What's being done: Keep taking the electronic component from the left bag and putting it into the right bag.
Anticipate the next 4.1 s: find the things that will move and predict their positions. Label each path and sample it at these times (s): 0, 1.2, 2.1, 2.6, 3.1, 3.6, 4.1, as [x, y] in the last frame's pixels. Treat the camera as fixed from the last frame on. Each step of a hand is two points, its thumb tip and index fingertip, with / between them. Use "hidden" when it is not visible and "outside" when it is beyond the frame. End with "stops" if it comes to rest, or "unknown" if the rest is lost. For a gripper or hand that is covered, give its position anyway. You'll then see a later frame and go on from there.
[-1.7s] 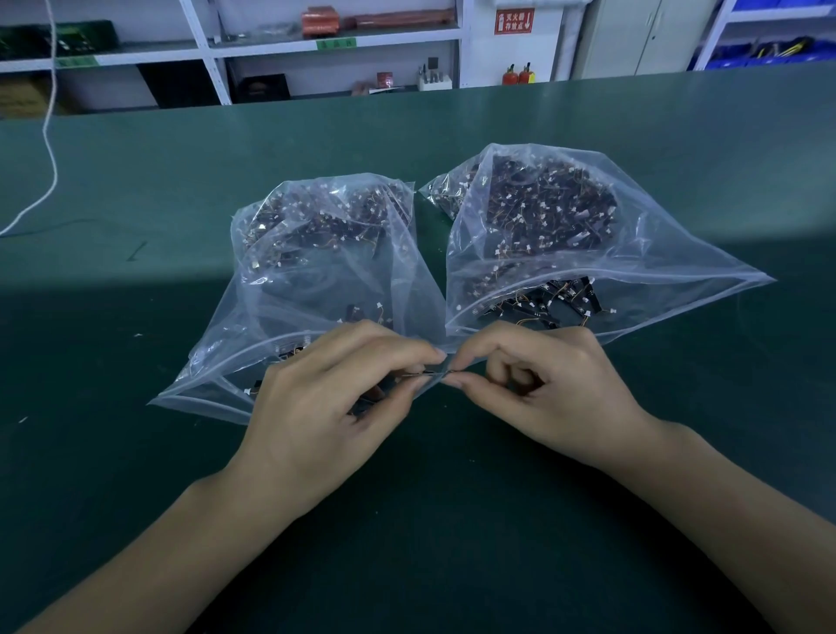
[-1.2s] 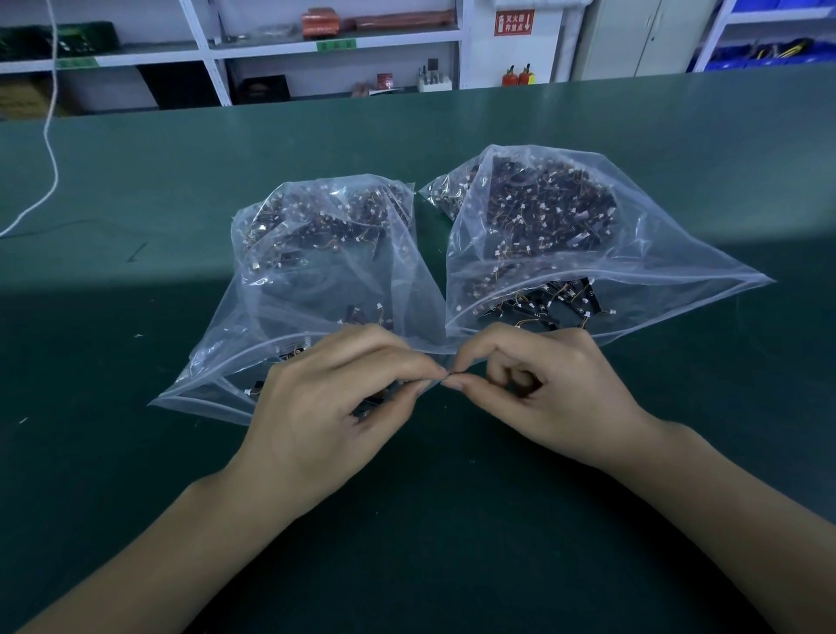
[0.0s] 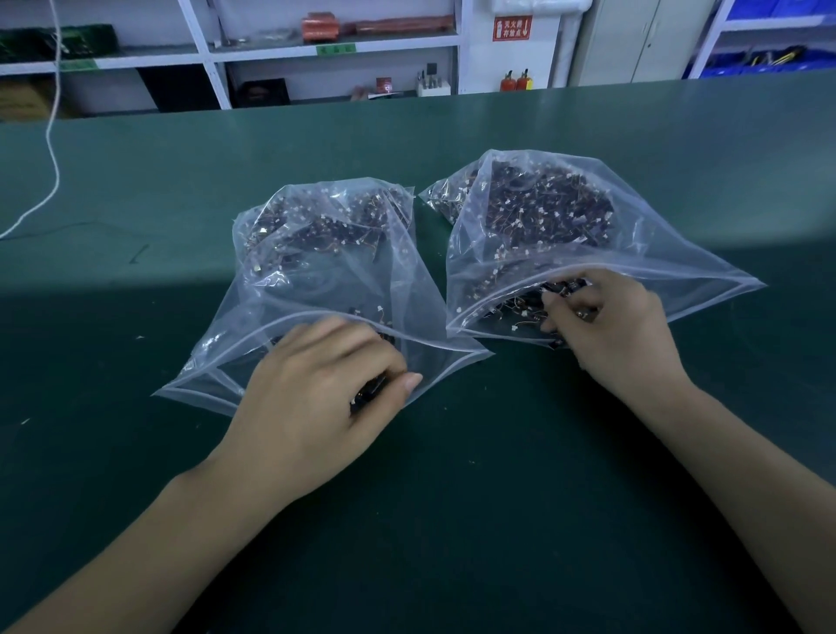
small black circuit board with wire: hidden [421, 365] [441, 374] [443, 376] [444, 377] hidden hidden
left hand: [406, 371]/[387, 385] [397, 365]/[397, 363] [423, 374]/[420, 366] [421, 375]/[421, 375] [424, 382]/[432, 378] [384, 351]/[342, 397] [385, 372]/[346, 384]
right hand: [549, 293]/[547, 293] [458, 376]/[453, 339] [452, 373]/[462, 370] [453, 374]/[460, 371] [453, 379]/[460, 376] [517, 319]/[532, 333] [539, 308]/[558, 310]

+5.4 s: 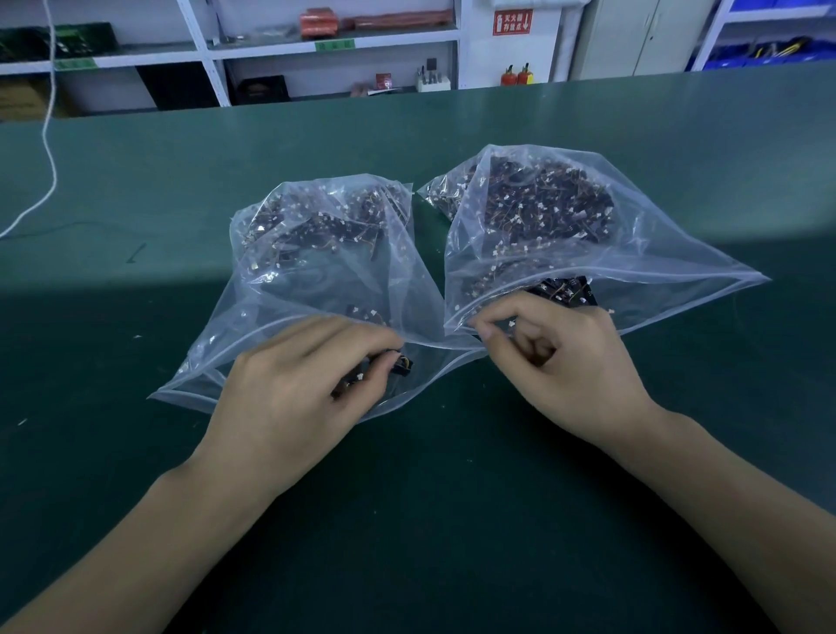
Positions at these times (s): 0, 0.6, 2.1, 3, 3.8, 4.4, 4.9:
small black circuit board with wire: [398, 362] [434, 362] [433, 371] [441, 366] [551, 295] hidden hidden
small black circuit board with wire: hidden [430, 387] [414, 412] [414, 412] [414, 412] [431, 379] [432, 374]
left hand: [376, 346]/[382, 349] [411, 369]/[413, 344] [413, 369]/[411, 370] [417, 372]/[412, 354] [410, 371]/[411, 367] [416, 368]/[406, 364] [418, 372]/[416, 364]
right hand: [493, 324]/[487, 327] [452, 368]/[454, 372] [456, 368]/[450, 366] [459, 366]/[460, 368] [537, 293]/[532, 299] [464, 354]/[465, 372] [444, 378]/[441, 371]

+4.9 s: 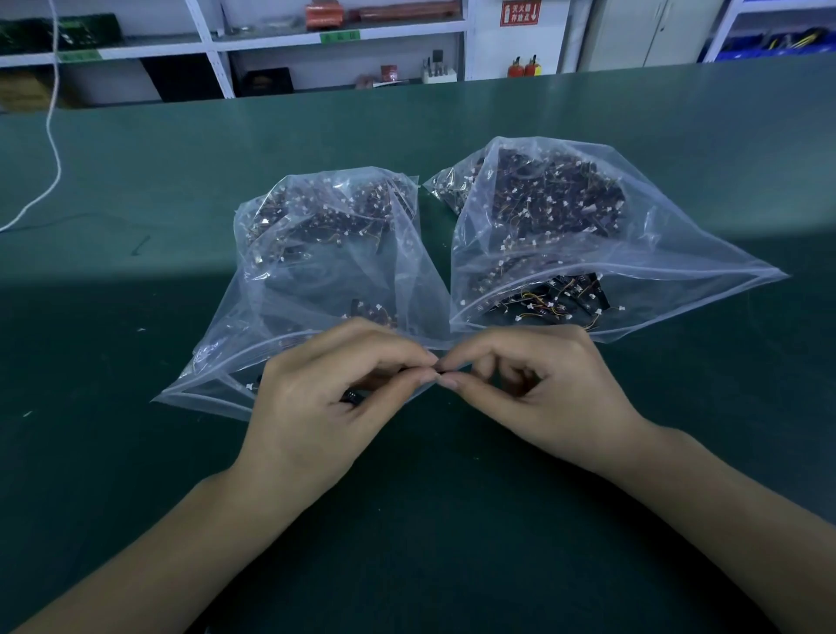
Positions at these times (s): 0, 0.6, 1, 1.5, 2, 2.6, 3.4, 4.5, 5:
small black circuit board with wire: [439, 370] [441, 361] [440, 368] [440, 370] [463, 343] hidden hidden hidden hidden
left hand: [425, 369]/[422, 360] [422, 369]/[427, 345] [425, 375]/[425, 359] [426, 375]/[415, 374] [416, 358]/[372, 399] [402, 351]/[346, 409] [394, 361]/[385, 367] [370, 371]/[379, 367] [382, 345]/[397, 350]
right hand: [451, 375]/[448, 368] [454, 363]/[457, 357] [454, 368]/[459, 365] [454, 370]/[459, 367] [483, 349]/[487, 348] [535, 318]/[546, 338] [528, 291]/[556, 334] [502, 318]/[560, 357] [460, 373]/[471, 387]

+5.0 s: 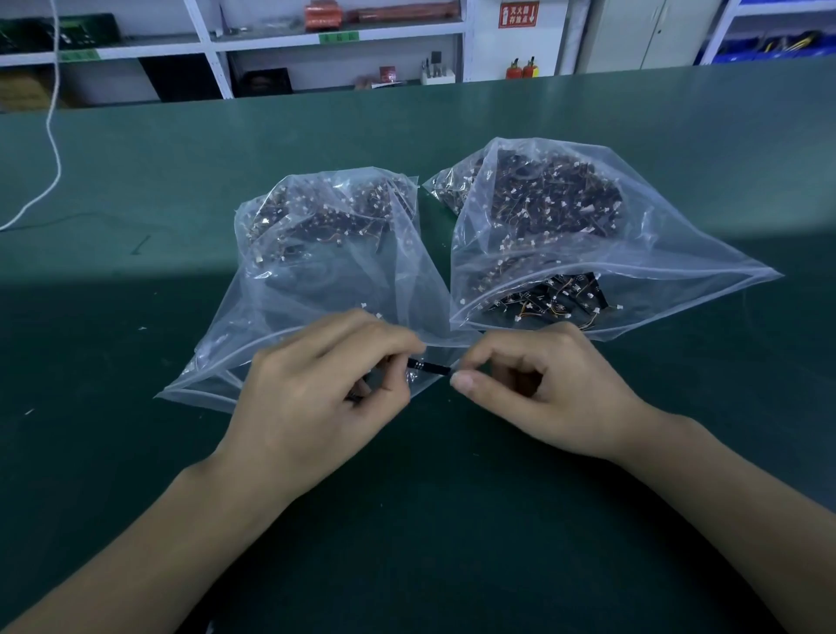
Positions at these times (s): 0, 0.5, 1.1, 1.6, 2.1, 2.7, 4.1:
left hand: [384, 343]/[399, 347] [412, 353]/[413, 344] [409, 358]/[417, 348] [416, 368]/[424, 362] [416, 368]/[424, 364] [420, 376]/[425, 370] [383, 367]/[377, 349]
right hand: [460, 370]/[471, 384] [459, 362]/[466, 362] [463, 355]/[467, 351] [459, 362]/[466, 357] [457, 364]/[464, 359] [457, 368]/[463, 366] [542, 308]/[523, 313]

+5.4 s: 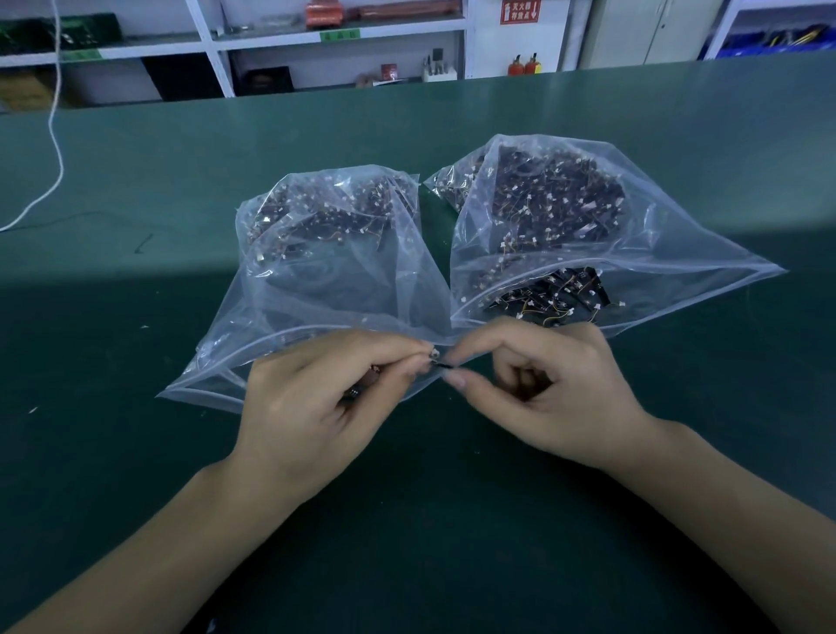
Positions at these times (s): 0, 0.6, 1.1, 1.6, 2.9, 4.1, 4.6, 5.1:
left hand: [404, 347]/[408, 343] [419, 356]/[414, 344] [416, 357]/[416, 350] [417, 361]/[417, 358] [405, 352]/[391, 368] [372, 369]/[383, 361] [361, 367]/[377, 355] [402, 362]/[413, 365]
right hand: [457, 363]/[459, 353] [468, 346]/[467, 341] [465, 350]/[469, 346] [462, 355]/[469, 350] [529, 307]/[535, 325] [511, 305]/[513, 310] [491, 334]/[502, 347] [461, 375]/[447, 334]

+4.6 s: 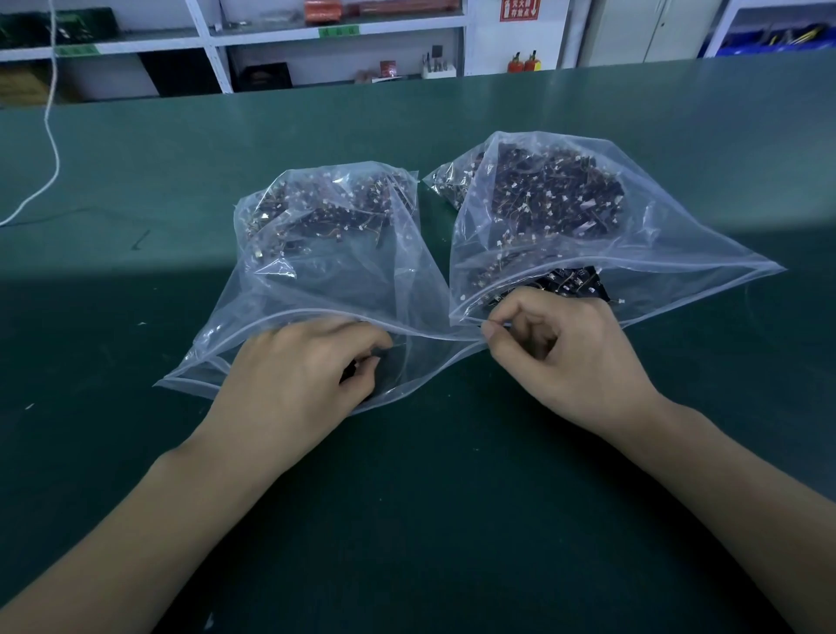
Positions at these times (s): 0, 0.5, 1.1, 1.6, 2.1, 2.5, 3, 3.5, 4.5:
small black circuit board with wire: hidden [425, 365] [438, 370] [441, 353] [440, 356] [440, 358] [457, 349] [541, 288] hidden
left hand: [360, 363]/[376, 352] [401, 358]/[411, 361] [437, 371]/[428, 359] [423, 356]/[414, 356] [422, 362]/[414, 361] [419, 364]/[415, 363] [431, 366]/[407, 368] [410, 349]/[379, 378] [391, 370]/[366, 373]
right hand: [490, 331]/[501, 345] [460, 372]/[446, 331] [453, 365]/[450, 360] [456, 355]/[455, 344] [456, 350]/[458, 346] [454, 353]/[459, 350] [469, 349]/[481, 346] [536, 289]/[540, 291] [524, 306]/[507, 305]

